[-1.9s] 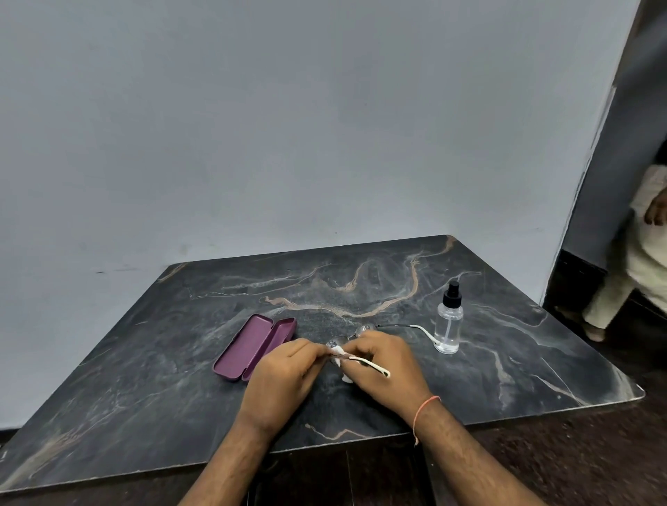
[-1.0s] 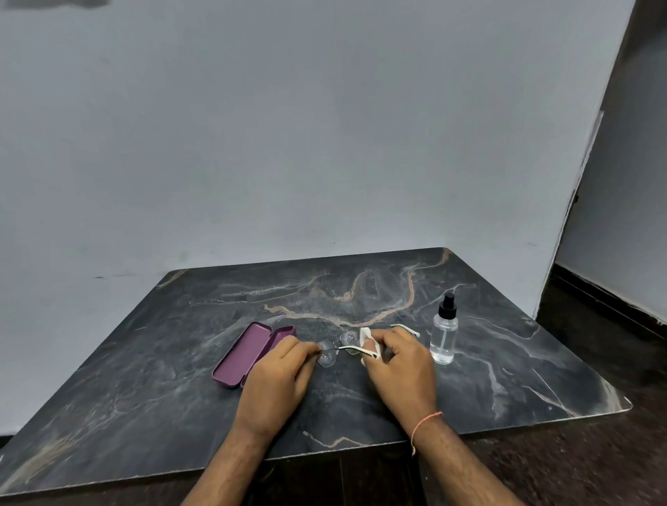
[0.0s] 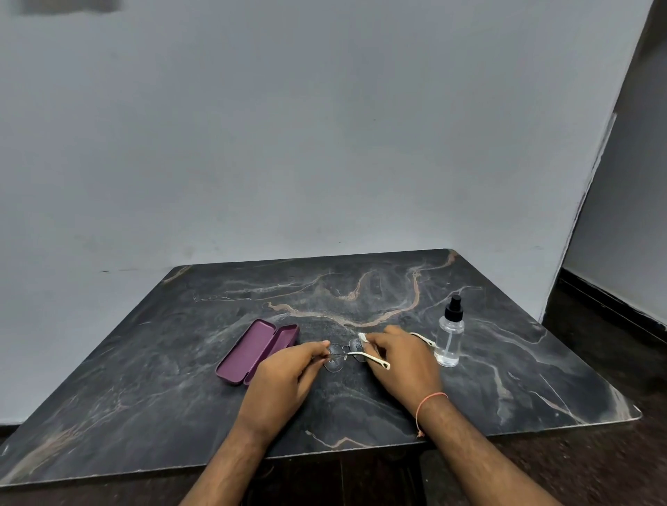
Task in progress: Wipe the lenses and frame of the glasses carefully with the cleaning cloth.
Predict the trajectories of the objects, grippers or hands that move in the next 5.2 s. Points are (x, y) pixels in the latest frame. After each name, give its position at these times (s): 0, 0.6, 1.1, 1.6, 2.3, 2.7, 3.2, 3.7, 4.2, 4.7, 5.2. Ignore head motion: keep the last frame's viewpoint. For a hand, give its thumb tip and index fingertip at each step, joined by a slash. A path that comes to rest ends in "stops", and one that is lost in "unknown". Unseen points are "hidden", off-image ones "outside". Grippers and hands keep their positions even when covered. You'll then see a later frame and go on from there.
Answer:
wire-rim glasses with white tips: (345, 351) (344, 351) (343, 348) (344, 345) (344, 349) (344, 349) (344, 348) (343, 348) (343, 347) (342, 350) (326, 332)
white cleaning cloth: (363, 338) (353, 342) (353, 340) (358, 351) (360, 344) (360, 345) (358, 345) (358, 343) (356, 341) (353, 347) (346, 362)
left hand: (325, 362)/(327, 348) (326, 365)/(330, 349) (324, 364)/(328, 343) (324, 362)/(328, 344) (322, 363)/(326, 344) (324, 362)/(327, 345) (324, 363)/(327, 348) (325, 359)/(327, 346) (324, 359)/(326, 344) (319, 355)/(321, 343) (293, 337)/(293, 327)
right hand: (363, 341)/(368, 347) (357, 347)/(350, 340) (355, 345)/(348, 336) (361, 348)/(369, 361) (358, 340)/(370, 361) (356, 338)/(361, 352) (356, 338)/(362, 356) (359, 339)/(364, 356) (356, 341)/(352, 338) (354, 347)/(349, 344) (343, 353)/(342, 360)

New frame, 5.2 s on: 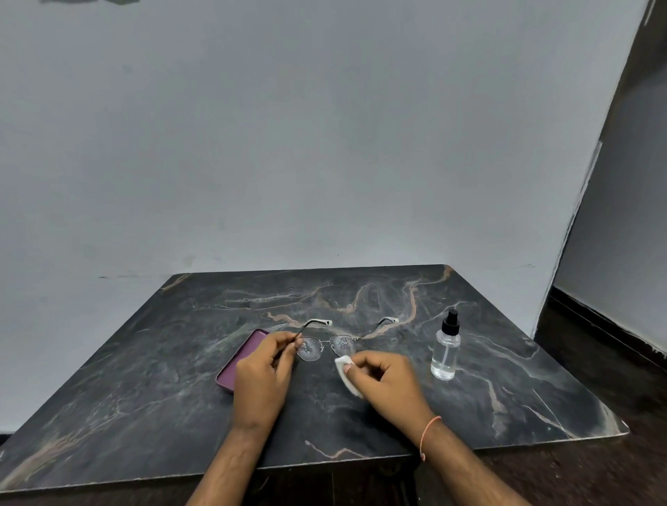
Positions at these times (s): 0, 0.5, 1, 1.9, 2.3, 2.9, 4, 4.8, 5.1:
white cleaning cloth: (346, 372) (313, 357) (308, 363) (309, 351) (310, 355) (308, 363) (321, 360) (313, 356) (306, 371)
left hand: (294, 348)/(295, 337) (294, 343)/(293, 335) (294, 343)/(290, 339) (295, 344)/(292, 335) (290, 344)/(296, 329) (291, 345)/(298, 328) (290, 344)/(297, 330) (294, 346)/(296, 332) (279, 339)/(293, 332)
right hand: (344, 364)/(343, 370) (313, 352)/(308, 350) (319, 345)/(301, 349) (316, 345)/(301, 342) (313, 352)/(302, 345) (309, 354)/(295, 352) (317, 351)/(310, 342) (314, 353)/(307, 343) (303, 363)/(299, 350)

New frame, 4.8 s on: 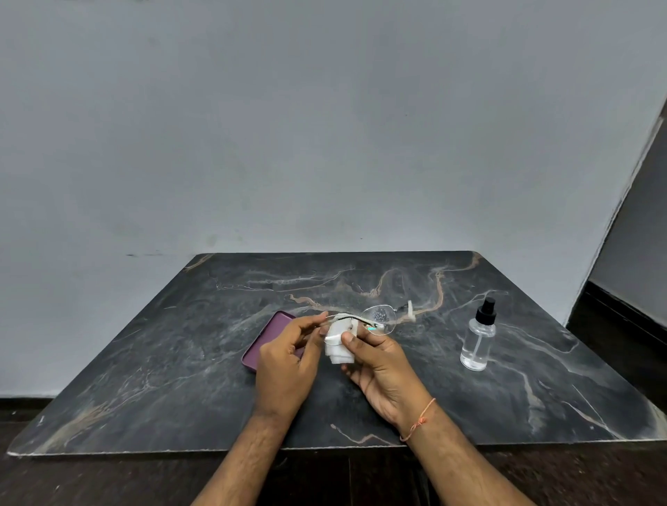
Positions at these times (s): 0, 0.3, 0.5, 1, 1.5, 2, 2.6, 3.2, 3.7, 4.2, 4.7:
wire-rim glasses with white tips: (360, 317) (349, 330) (339, 325) (336, 321) (341, 328) (344, 328) (345, 325) (349, 324) stops
white cleaning cloth: (340, 340) (332, 354) (333, 357) (367, 334) (359, 351) (356, 345) (371, 347) (373, 336) (360, 346) (364, 340) (364, 336)
left hand: (321, 329)/(323, 315) (306, 321)/(320, 314) (295, 318)/(309, 314) (291, 315)/(303, 312) (295, 317)/(313, 311) (300, 318)/(318, 310) (299, 317)/(316, 310) (306, 319)/(320, 312) (308, 321)/(321, 306) stops
right hand: (342, 338)/(334, 327) (330, 346)/(325, 334) (326, 352)/(323, 342) (379, 336)/(367, 325) (372, 340)/(349, 338) (373, 336)/(351, 334) (377, 333)/(362, 332) (381, 331)/(370, 326) (381, 327)/(357, 330) stops

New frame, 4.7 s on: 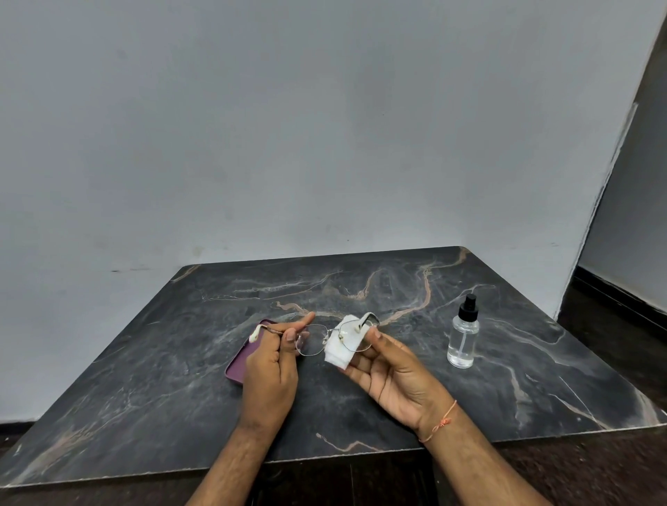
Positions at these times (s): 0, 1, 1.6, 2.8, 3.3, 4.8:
wire-rim glasses with white tips: (332, 333) (335, 330) (338, 326) (327, 332) (315, 325) (356, 356)
white cleaning cloth: (345, 341) (350, 340) (360, 340) (362, 343) (363, 342) (420, 379)
left hand: (289, 329)/(305, 313) (289, 330)/(302, 312) (291, 330)/(305, 312) (283, 328)/(298, 315) (270, 323)/(285, 314) (319, 352)/(333, 343)
right hand: (360, 334)/(339, 330) (367, 334)/(349, 328) (370, 329)/(357, 325) (362, 339)/(354, 333) (365, 339)/(359, 335) (405, 352)/(402, 366)

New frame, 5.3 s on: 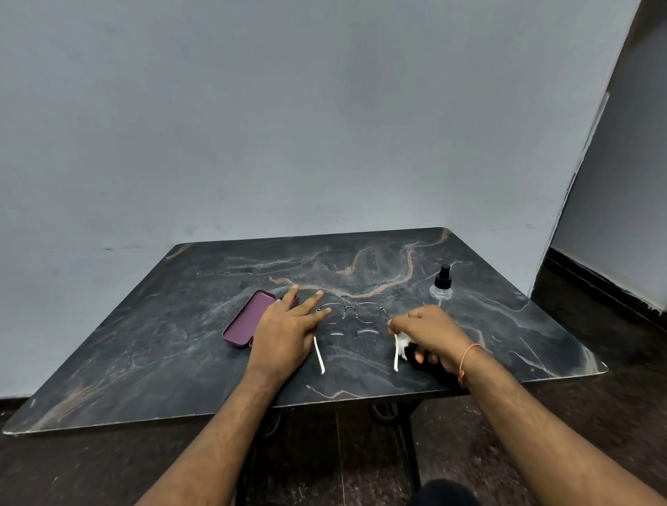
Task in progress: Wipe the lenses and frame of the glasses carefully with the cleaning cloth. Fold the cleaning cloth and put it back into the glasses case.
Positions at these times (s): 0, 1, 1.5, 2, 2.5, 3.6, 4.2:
wire-rim glasses with white tips: (350, 312) (328, 337) stops
white cleaning cloth: (403, 344) (402, 331) (358, 323) (345, 309) (334, 304) (332, 315) (351, 325)
left hand: (315, 325)/(329, 308) (296, 322)/(313, 296) (349, 342)/(352, 313) (328, 327)/(332, 304) (328, 331)/(326, 298) (306, 315)/(319, 316) (327, 304)/(344, 315)
right hand: (393, 329)/(402, 341) (405, 321)/(396, 309) (361, 328)/(360, 291) (348, 320)/(358, 279) (333, 310)/(338, 302) (351, 314)/(351, 298) (363, 304)/(352, 303)

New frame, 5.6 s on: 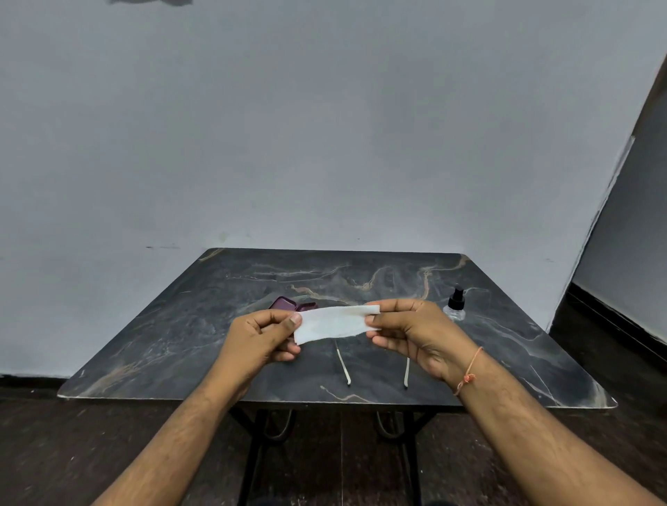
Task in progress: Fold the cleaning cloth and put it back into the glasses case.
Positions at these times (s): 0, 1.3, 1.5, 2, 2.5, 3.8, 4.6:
white cleaning cloth: (336, 322) (300, 324) (299, 328) (286, 332) (289, 332) (277, 340) (285, 335)
purple glasses case: (291, 306) (265, 318) (267, 320) (264, 319) (266, 318) (263, 320) (270, 320)
left hand: (296, 319)/(300, 322) (254, 321)/(255, 323) stops
right hand: (367, 327)/(365, 314) (319, 313)/(316, 308) (314, 316)/(310, 311) (303, 316)/(296, 311) (321, 309)/(309, 308) (282, 339)/(299, 338) (299, 330)/(310, 323)

